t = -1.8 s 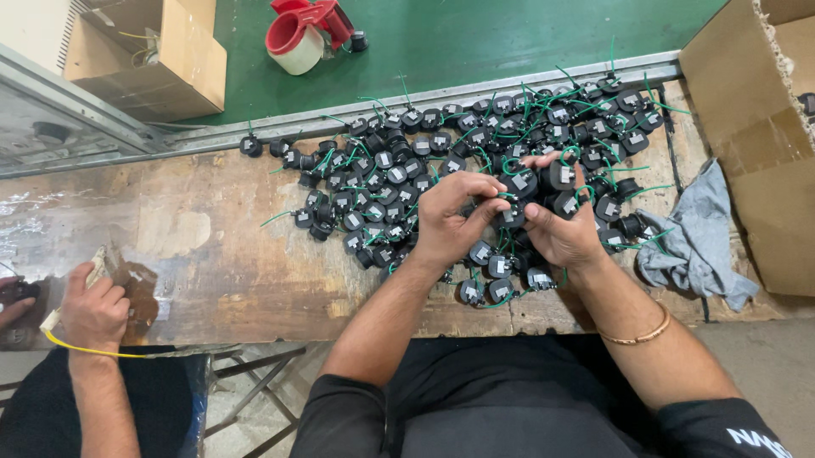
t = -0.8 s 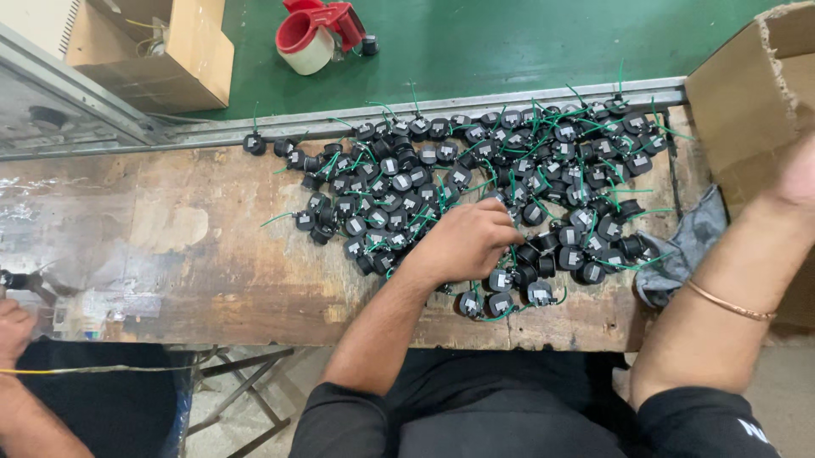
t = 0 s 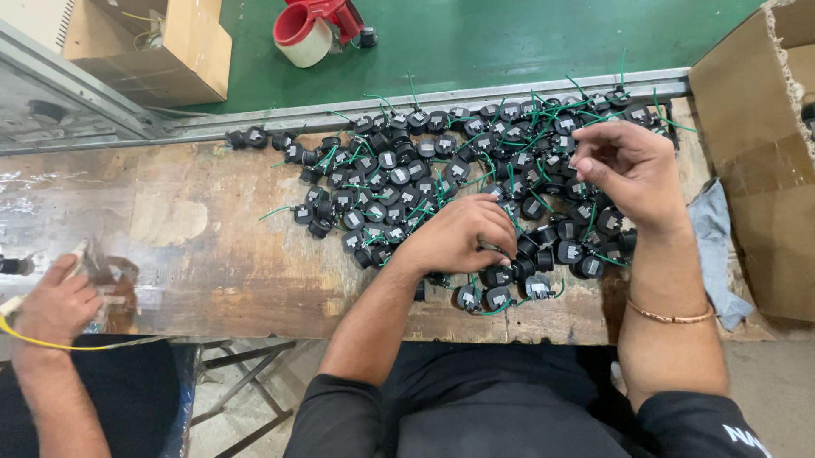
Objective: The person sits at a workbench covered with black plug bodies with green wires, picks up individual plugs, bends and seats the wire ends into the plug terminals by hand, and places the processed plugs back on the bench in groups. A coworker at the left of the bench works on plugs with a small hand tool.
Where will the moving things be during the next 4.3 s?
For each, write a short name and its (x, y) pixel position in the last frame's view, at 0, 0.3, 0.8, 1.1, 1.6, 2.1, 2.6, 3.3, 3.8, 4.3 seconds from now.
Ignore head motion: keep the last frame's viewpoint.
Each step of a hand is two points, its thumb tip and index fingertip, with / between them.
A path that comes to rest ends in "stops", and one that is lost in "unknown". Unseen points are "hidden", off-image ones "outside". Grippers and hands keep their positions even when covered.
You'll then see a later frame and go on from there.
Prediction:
black plug with green wire: (494, 249) (507, 229) (510, 221) (510, 202) (537, 199) (600, 154) hidden hidden hidden hidden
black plug with green wire: hidden hidden hidden hidden hidden (483, 243) (496, 244) (507, 228) (605, 155) (584, 169)
left hand: (501, 266)/(507, 257) (498, 228)/(499, 221) (483, 201)/(492, 193) (495, 204)/(493, 194) (505, 211)/(494, 197) (490, 239)/(494, 229) (494, 209)/(486, 190) (508, 215)/(489, 206) (501, 210)/(515, 166) (483, 191)/(480, 183)
right hand: (581, 165)/(580, 136) (541, 228)/(523, 174) (515, 242)/(506, 208) (515, 216)/(514, 184) (537, 201)/(547, 178) (580, 166)/(574, 136) (502, 267)/(485, 222) (514, 237)/(502, 204) (570, 163)/(585, 124) (552, 173)/(551, 159)

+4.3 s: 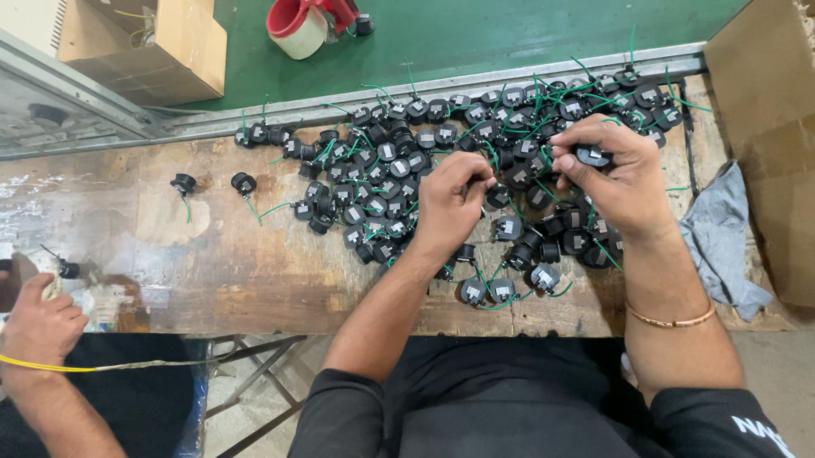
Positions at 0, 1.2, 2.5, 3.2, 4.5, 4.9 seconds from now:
black plug with green wire: (498, 195) (519, 194) (508, 209) (604, 163) (539, 199) (524, 210)
black plug with green wire: hidden hidden hidden (483, 200) (512, 193) (500, 201)
left hand: (488, 180)/(484, 173) (486, 180)/(492, 166) (509, 207)/(477, 191) (484, 185)/(488, 158) (503, 202)/(500, 191) (499, 196)/(490, 190)
right hand: (558, 160)/(557, 146) (512, 229)/(518, 180) (504, 216)/(507, 184) (550, 170)/(589, 161) (501, 217)/(503, 185) (500, 221)/(496, 191)

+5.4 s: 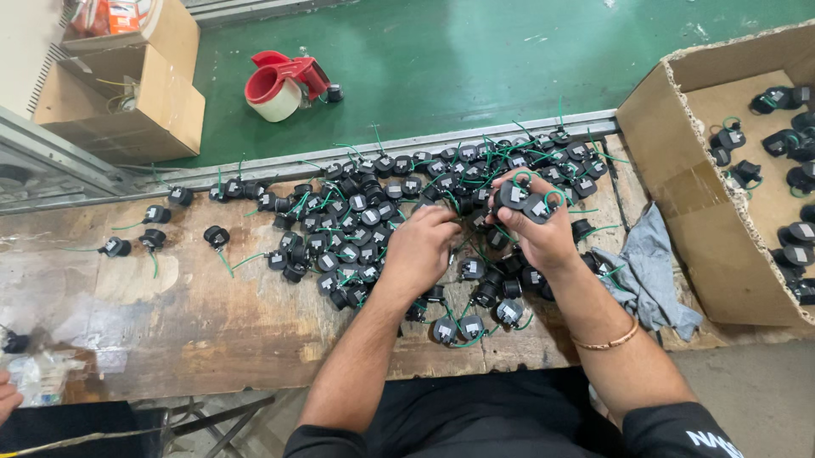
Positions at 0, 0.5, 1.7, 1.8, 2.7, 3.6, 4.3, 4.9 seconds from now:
black plug with green wire: (539, 207) (533, 192) (507, 235) (508, 239) hidden hidden hidden hidden
black plug with green wire: (513, 195) (512, 174) (482, 218) (483, 222) hidden hidden hidden hidden
black plug with green wire: hidden (426, 232) (464, 254) (466, 256) (537, 178) (557, 169) (486, 210) (502, 198)
black plug with green wire: hidden hidden hidden hidden hidden hidden (453, 255) (472, 238)
left hand: (449, 239)/(459, 225) (425, 216)/(424, 212) (464, 239)/(449, 221) (466, 242)/(453, 221) (470, 262)/(465, 236) (449, 256)/(453, 257) (458, 235)/(451, 221) (444, 225)/(449, 213)
right hand: (500, 212)/(498, 186) (511, 195)/(497, 166) (473, 259)/(467, 212) (474, 267)/(465, 219) (558, 185)/(546, 154) (584, 165)/(563, 148) (475, 254)/(470, 200) (489, 237)/(487, 184)

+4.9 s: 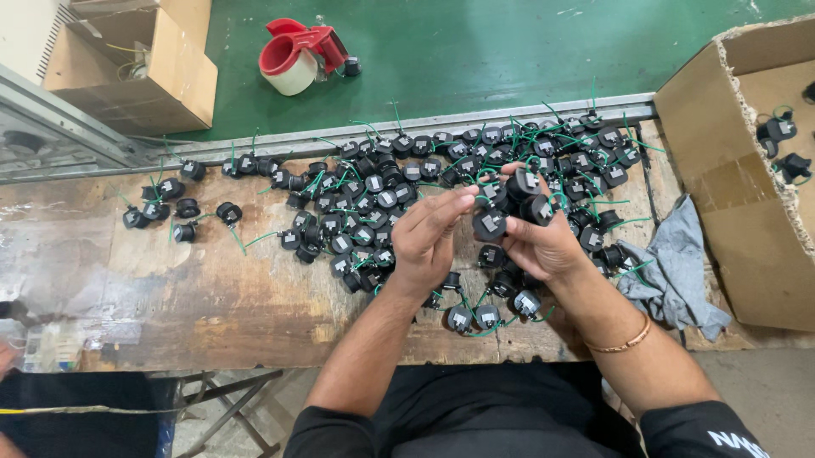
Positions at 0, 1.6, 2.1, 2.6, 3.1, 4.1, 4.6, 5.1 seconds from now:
black plug with green wire: (490, 257) (486, 257) (479, 231) (484, 234) (494, 227) (514, 216) (518, 195) (495, 222)
black plug with green wire: hidden hidden hidden hidden hidden hidden (434, 211) (468, 226)
left hand: (461, 210)/(469, 198) (467, 278)/(481, 272) (469, 219)/(466, 207) (476, 228)/(489, 215) (492, 245)/(499, 227) (461, 202)/(448, 190) (436, 210)/(429, 210) (459, 211)/(465, 203)
right hand: (508, 225)/(508, 169) outside (516, 237)/(515, 161) (488, 250)/(481, 212) (496, 246)/(487, 215) (498, 231)/(502, 204) (508, 206)/(497, 175) (482, 251)/(473, 198)

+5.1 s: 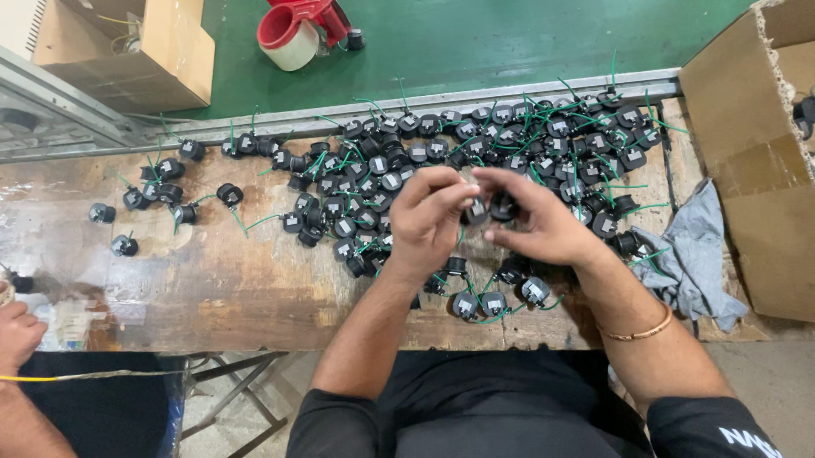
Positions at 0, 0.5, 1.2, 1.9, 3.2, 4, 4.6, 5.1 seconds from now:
black plug with green wire: (475, 210) (493, 209) (565, 161) (500, 213) hidden hidden hidden hidden
black plug with green wire: hidden hidden hidden (475, 222) (551, 191) (509, 239) (533, 214) (543, 215)
black plug with green wire: hidden hidden hidden hidden hidden (481, 237) (497, 203) (505, 204)
left hand: (467, 194)/(473, 186) (479, 203)/(479, 190) (457, 229)/(480, 223) (475, 197)/(480, 196) (453, 186)/(434, 166) (481, 206)/(472, 194) (490, 210)/(484, 195) (487, 205)/(481, 187)
right hand: (488, 235)/(481, 181) (489, 232)/(488, 195) (536, 167)/(563, 125) (479, 246)/(469, 193) (509, 205)/(533, 184) (480, 264)/(472, 216) (498, 224)/(496, 189) (502, 222)/(510, 189)

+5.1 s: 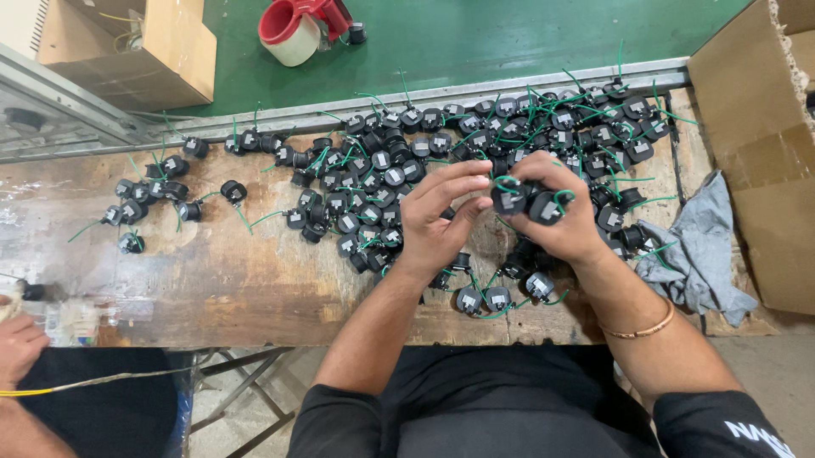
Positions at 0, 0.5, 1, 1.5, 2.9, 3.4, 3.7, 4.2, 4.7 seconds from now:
black plug with green wire: (509, 198) (609, 129) (596, 133) (589, 140) (542, 167) (526, 190) (580, 147) hidden hidden
black plug with green wire: hidden hidden hidden (476, 173) (514, 189) (497, 206) (547, 163) (557, 150) (520, 153)
left hand: (491, 200)/(485, 181) (472, 209)/(497, 171) (462, 203)/(482, 181) (464, 171)/(463, 156) (489, 200)/(492, 181) (487, 196)/(472, 184) (478, 186)/(469, 140) (467, 195)/(459, 156) (444, 176)/(435, 162)
right hand: (506, 217)/(514, 183) (603, 152)/(605, 112) (589, 156)/(588, 116) (585, 157)/(578, 118) (534, 196)/(535, 150) (509, 218)/(511, 178) (570, 172)/(565, 133) (583, 155)/(574, 123) (559, 165)/(541, 130)

